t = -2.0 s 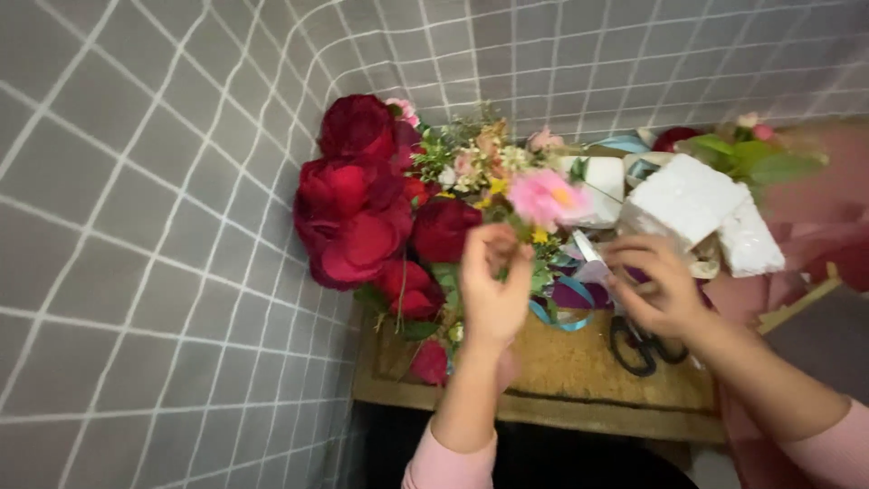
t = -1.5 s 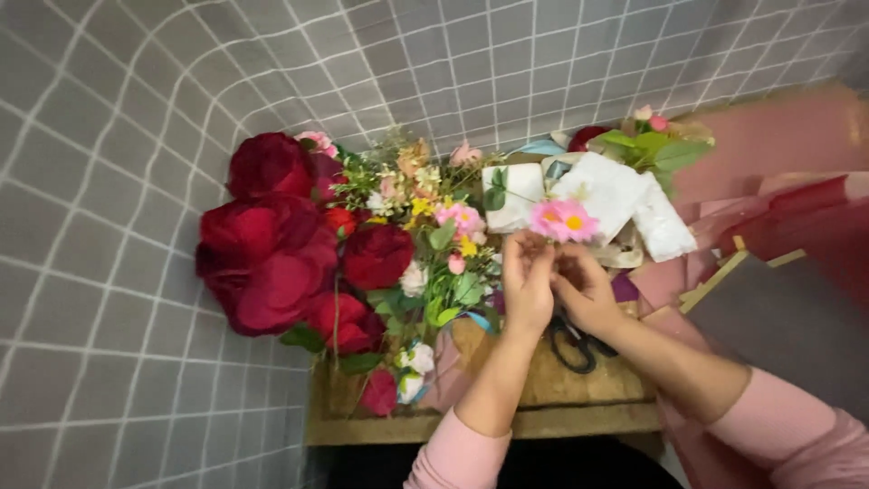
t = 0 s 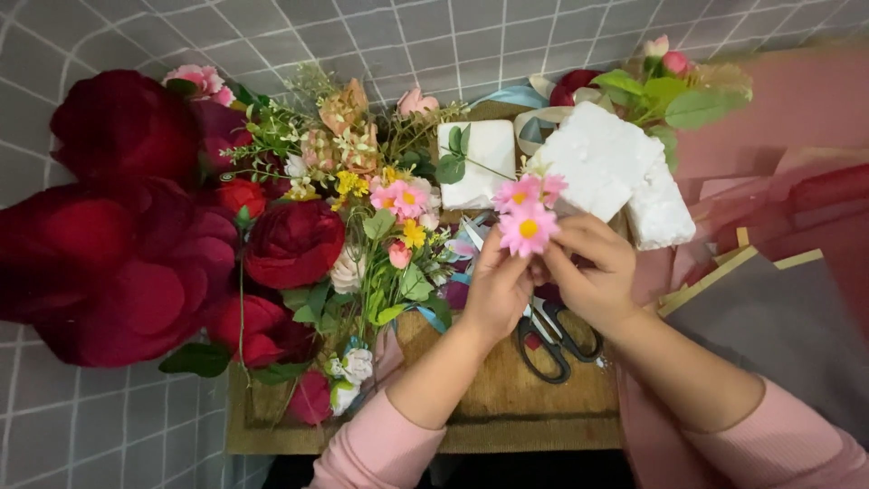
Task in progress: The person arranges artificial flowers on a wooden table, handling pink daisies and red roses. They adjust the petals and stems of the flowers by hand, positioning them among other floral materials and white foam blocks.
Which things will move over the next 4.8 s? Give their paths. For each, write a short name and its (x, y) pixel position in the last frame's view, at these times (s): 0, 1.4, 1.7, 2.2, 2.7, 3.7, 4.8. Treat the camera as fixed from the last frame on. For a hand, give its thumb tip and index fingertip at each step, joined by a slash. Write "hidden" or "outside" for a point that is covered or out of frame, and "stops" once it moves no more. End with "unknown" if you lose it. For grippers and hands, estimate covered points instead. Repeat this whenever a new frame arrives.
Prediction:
left hand: (530, 242)/(525, 227) (532, 246)/(529, 231) (514, 227)/(522, 218) (513, 222)/(520, 228) (512, 226)/(516, 233) (512, 231)/(508, 241) (515, 236)/(524, 236)
right hand: (542, 240)/(544, 235) (526, 244)/(523, 237) (519, 246)/(523, 241) (520, 243)/(519, 238) (527, 242)/(518, 240) (523, 242)/(515, 245) (540, 230)/(549, 239)

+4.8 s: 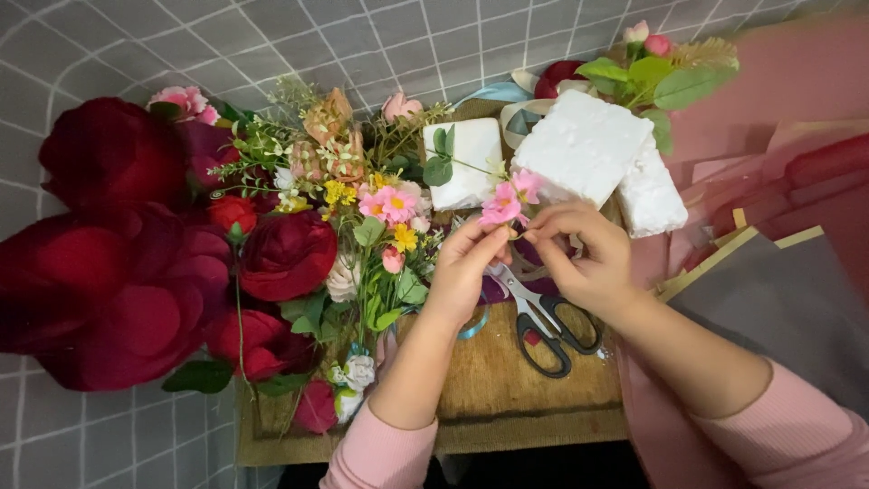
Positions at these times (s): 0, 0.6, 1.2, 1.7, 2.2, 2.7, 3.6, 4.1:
pink daisy sprig: (509, 206) (512, 209) (499, 219) (501, 220) (522, 252) (525, 225) (519, 216) (467, 215)
left hand: (505, 233)/(515, 233) (516, 237)/(521, 240) (503, 231)/(511, 231) (507, 237)/(510, 224) (529, 276)/(546, 267) (543, 289)/(535, 251) (510, 236)/(524, 253) (437, 229)/(435, 238)
right hand: (527, 226)/(536, 234) (528, 227)/(540, 237) (513, 242)/(519, 240) (514, 239)/(517, 231) (556, 295)/(531, 238) (526, 265)/(534, 247) (563, 216)/(539, 228) (525, 238)/(526, 228)

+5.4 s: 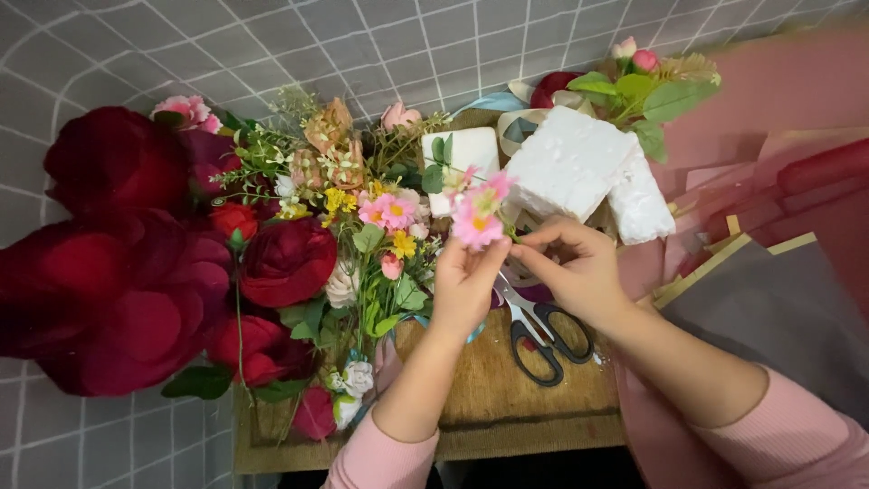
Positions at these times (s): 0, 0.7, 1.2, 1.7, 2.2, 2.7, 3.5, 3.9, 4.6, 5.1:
pink daisy sprig: (481, 216) (497, 204) (514, 211) (524, 216) (517, 212) (515, 212) (492, 193) (498, 193) (498, 198) (490, 195)
left hand: (502, 240)/(500, 229) (517, 245)/(518, 239) (536, 249)/(534, 249) (532, 251)/(524, 265) (529, 249)/(512, 260) (524, 244)/(513, 257) (492, 229)/(500, 239) (497, 228)/(503, 228) (500, 228)/(504, 227) (484, 225)/(494, 226)
right hand: (516, 248)/(522, 244) (524, 246)/(525, 233) (527, 237)/(530, 231) (530, 236)/(543, 233) (534, 224)/(526, 226) (537, 230)/(537, 217) (505, 257)/(504, 257) (507, 252)/(504, 244) (510, 257)/(502, 254) (514, 260)/(487, 253)

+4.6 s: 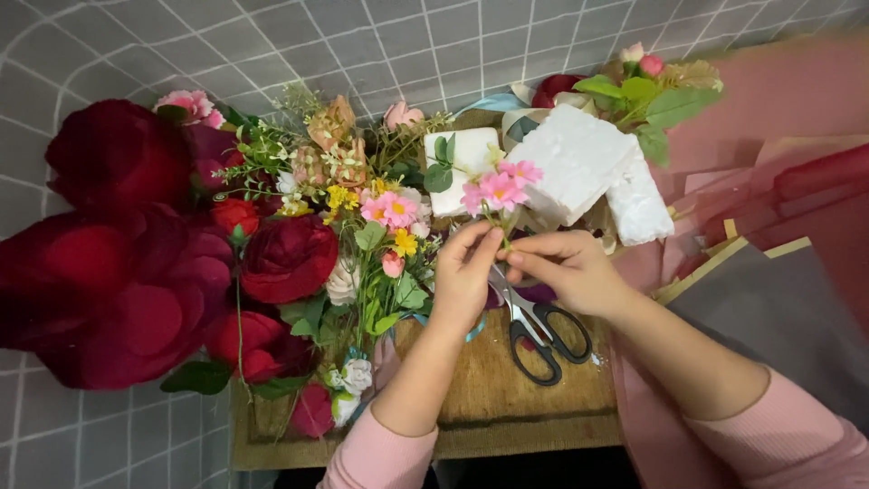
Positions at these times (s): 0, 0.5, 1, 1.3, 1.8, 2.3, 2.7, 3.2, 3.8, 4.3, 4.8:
pink daisy sprig: (500, 198) (491, 195) (522, 205) (517, 206) (490, 195) (531, 214) (517, 208) (497, 207) (532, 212) (517, 213) (503, 211)
left hand: (501, 228)/(506, 227) (485, 225)/(495, 226) (507, 233)/(512, 239) (508, 234)/(515, 241) (493, 227)/(501, 226) (511, 240)/(517, 240) (507, 236)/(515, 237) (495, 229)/(503, 225) (511, 240)/(513, 237) (501, 230)/(506, 229) (488, 231)/(499, 230)
right hand: (511, 257)/(503, 253) (514, 260)/(488, 253) (519, 255)/(505, 259) (512, 261)/(506, 257) (508, 261)/(501, 244) (515, 244)/(514, 259) (511, 249)/(511, 262) (512, 257)/(493, 249) (512, 244)/(509, 265) (509, 257)/(504, 273) (514, 266)/(486, 248)

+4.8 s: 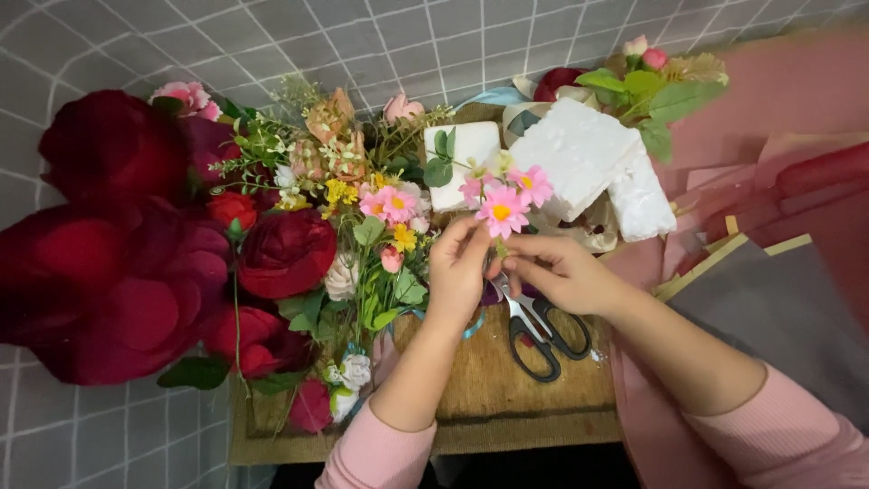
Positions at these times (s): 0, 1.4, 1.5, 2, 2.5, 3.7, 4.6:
pink daisy sprig: (504, 206) (501, 210) (478, 193) (537, 223) (513, 206) (527, 203) (525, 209)
left hand: (489, 226)/(500, 226) (499, 231)/(504, 228) (471, 217)/(476, 216) (512, 236)/(513, 234) (503, 232)/(505, 230) (508, 228)/(514, 222) (503, 226)/(507, 222)
right hand: (515, 262)/(487, 244) (512, 277)/(481, 254) (515, 295)/(467, 255) (511, 253)/(498, 255) (509, 264)/(494, 263) (509, 245)/(503, 249) (509, 281)/(507, 269)

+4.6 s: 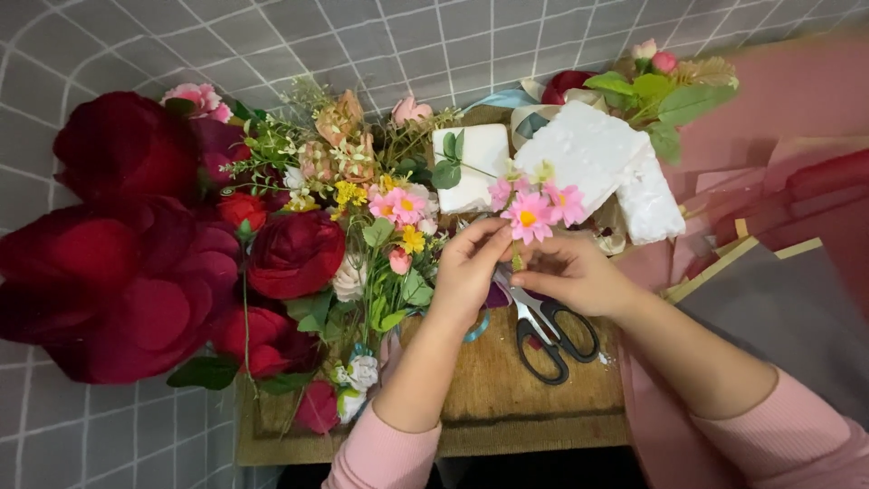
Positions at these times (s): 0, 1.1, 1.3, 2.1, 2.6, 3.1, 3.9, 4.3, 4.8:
pink daisy sprig: (532, 212) (503, 209) (504, 211) (496, 197) (504, 196) (496, 194) (563, 208) stops
left hand: (510, 228)/(514, 224) (529, 250)/(525, 262) (518, 234)/(530, 266) (511, 225)/(515, 247) (511, 227)/(515, 232) (507, 226)/(518, 231) (543, 256)/(545, 266) (553, 290)/(550, 296) (565, 288)/(558, 306)
right hand: (517, 283)/(514, 272) (534, 237)/(533, 264) (518, 246)/(522, 274) (535, 245)/(515, 263) (510, 267)/(510, 296) (522, 251)/(516, 274) (539, 227)/(543, 260) (545, 222)/(545, 252) (544, 223)/(542, 250)

